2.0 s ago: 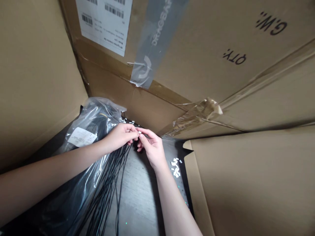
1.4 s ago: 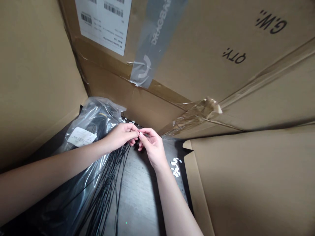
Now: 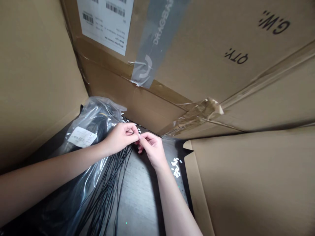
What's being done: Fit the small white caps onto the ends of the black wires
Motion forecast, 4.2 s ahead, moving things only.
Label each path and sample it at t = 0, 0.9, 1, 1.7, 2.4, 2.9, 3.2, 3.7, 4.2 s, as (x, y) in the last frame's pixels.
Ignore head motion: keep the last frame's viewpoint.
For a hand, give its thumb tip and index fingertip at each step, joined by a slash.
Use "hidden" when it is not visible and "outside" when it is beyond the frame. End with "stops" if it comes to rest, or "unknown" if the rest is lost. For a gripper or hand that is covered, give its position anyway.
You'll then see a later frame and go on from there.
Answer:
thin black wire: (103, 182) (108, 181) (108, 181) (110, 179) (109, 180) (109, 180) (109, 180) (110, 182) (111, 191)
left hand: (138, 137)/(137, 138) (138, 137)/(137, 142) (139, 137)/(138, 142) (137, 132)/(137, 136) (136, 134)/(137, 137) (135, 135)/(137, 138) (136, 136)/(137, 139) (137, 132)/(137, 137) (133, 126)/(133, 115)
right hand: (137, 136)/(137, 141) (140, 133)/(140, 146) (140, 133)/(140, 146) (143, 130)/(139, 134) (140, 134)/(141, 134) (138, 136)/(139, 135) (138, 137)/(139, 136) (142, 132)/(143, 133) (141, 132)/(141, 129)

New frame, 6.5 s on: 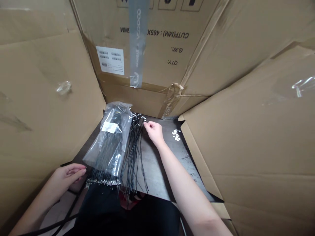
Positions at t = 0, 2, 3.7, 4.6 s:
thin black wire: hidden (96, 167) (130, 146) (131, 146)
left hand: (87, 170)/(85, 170) (89, 155)/(84, 159) (146, 118)/(145, 118) (147, 119)/(144, 118)
right hand: (145, 122)/(150, 130) (93, 182)/(92, 166) (175, 128)/(172, 126) (148, 115)/(148, 116)

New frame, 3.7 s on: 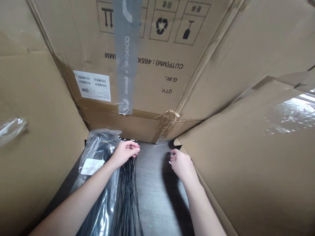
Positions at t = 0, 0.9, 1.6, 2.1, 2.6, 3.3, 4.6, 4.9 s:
small white cap: hidden (144, 148) (137, 145) (139, 144) (138, 145) stops
right hand: (174, 157)/(170, 154) (143, 146)/(143, 146) (137, 146)/(137, 147) (140, 144)/(139, 143) (138, 146)/(138, 145) (138, 146)/(138, 145) (137, 148)/(137, 148) (138, 148)/(137, 148)

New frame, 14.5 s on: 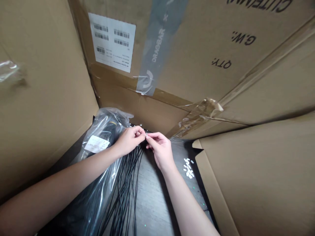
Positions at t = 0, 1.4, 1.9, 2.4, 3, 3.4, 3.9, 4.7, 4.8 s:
right hand: (146, 136)/(148, 136) (146, 137)/(148, 136) (146, 136)/(147, 135) (146, 137)/(146, 132) (145, 135)/(147, 138) (145, 135)/(147, 139) (146, 134)/(146, 137) (147, 133)/(144, 142) (148, 133)/(144, 141)

